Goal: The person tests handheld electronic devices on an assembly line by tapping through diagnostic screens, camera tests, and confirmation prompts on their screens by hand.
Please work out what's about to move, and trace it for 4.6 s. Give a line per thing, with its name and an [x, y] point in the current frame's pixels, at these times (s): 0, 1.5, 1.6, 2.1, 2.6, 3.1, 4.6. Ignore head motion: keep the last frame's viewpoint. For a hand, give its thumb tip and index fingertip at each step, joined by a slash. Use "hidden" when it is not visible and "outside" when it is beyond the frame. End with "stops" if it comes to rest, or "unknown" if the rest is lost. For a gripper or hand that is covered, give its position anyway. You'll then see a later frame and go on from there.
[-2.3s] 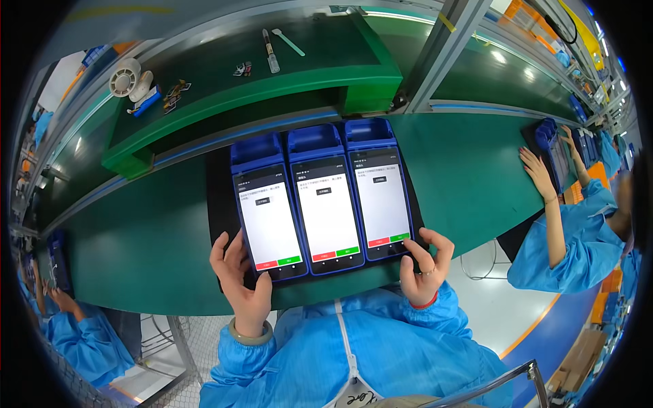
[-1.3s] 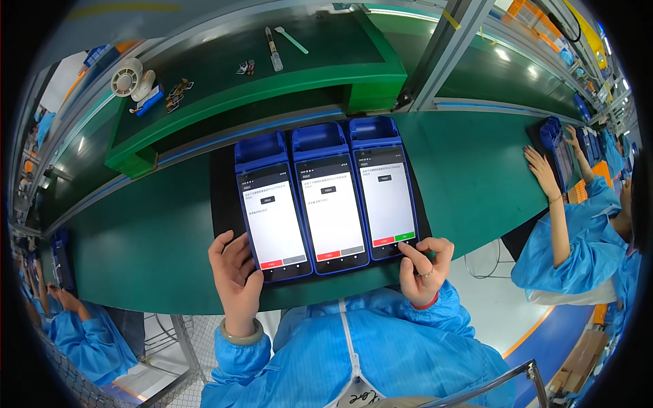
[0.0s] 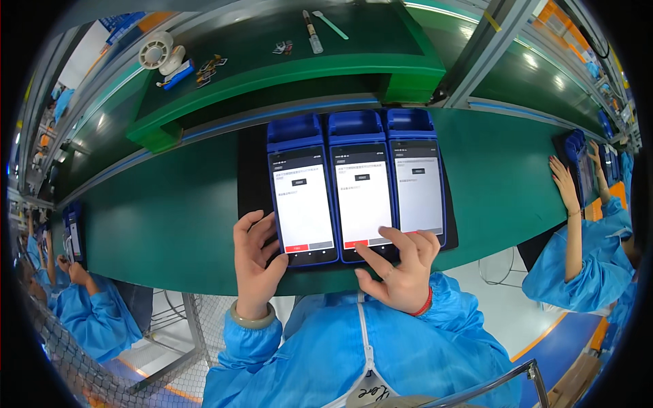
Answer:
blue handheld terminal: [301, 191] [301, 191] [301, 191] [301, 191] [301, 191] [305, 198] [227, 171]
blue handheld terminal: [362, 187] [362, 187] [362, 187] [362, 187] [362, 187] [362, 197] [261, 172]
blue handheld terminal: [416, 181] [416, 181] [416, 181] [416, 181] [416, 181] [415, 190] [286, 178]
black mat: [347, 199] [347, 199] [347, 199] [347, 199] [347, 199] [355, 205] [240, 173]
left hand: [283, 257]/[260, 213] [277, 268]/[259, 213] [276, 269]/[259, 213] [283, 267]/[261, 212] [262, 251]/[244, 189] [248, 256]/[253, 189] [95, 226]/[86, 229]
right hand: [365, 270]/[367, 250] [422, 261]/[420, 251] [419, 262]/[419, 249] [361, 275]/[360, 254] [474, 242]/[482, 223] [454, 264]/[472, 250] unknown

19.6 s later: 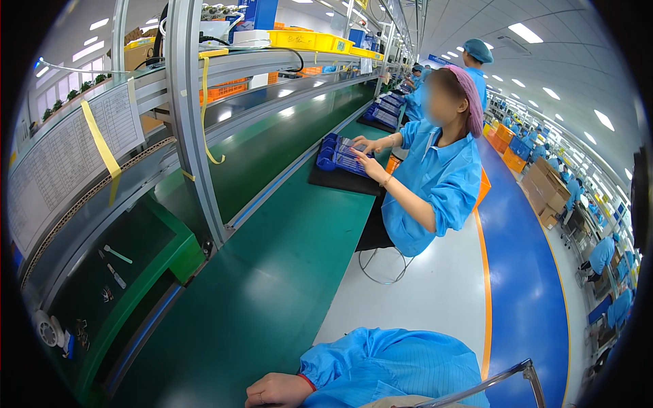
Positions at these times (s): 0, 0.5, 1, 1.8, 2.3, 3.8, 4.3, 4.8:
right hand: outside/[248, 407] outside/[257, 407] outside/[257, 406] outside/[260, 407] stops

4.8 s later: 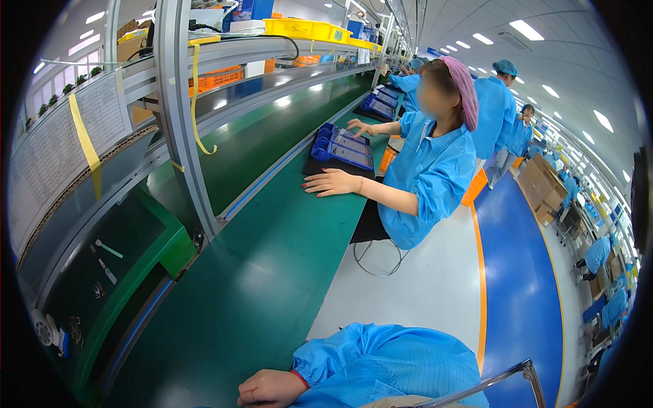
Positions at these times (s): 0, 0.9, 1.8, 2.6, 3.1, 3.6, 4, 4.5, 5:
blue handheld terminal: hidden hidden hidden hidden hidden [233, 351] [233, 351] [226, 349] [217, 346]
right hand: outside/[246, 404] outside/[246, 404] outside/[247, 403] outside [256, 361]/[232, 342] [287, 293]/[276, 280] [266, 316]/[255, 269] [297, 372]/[277, 305] [300, 373]/[278, 341]

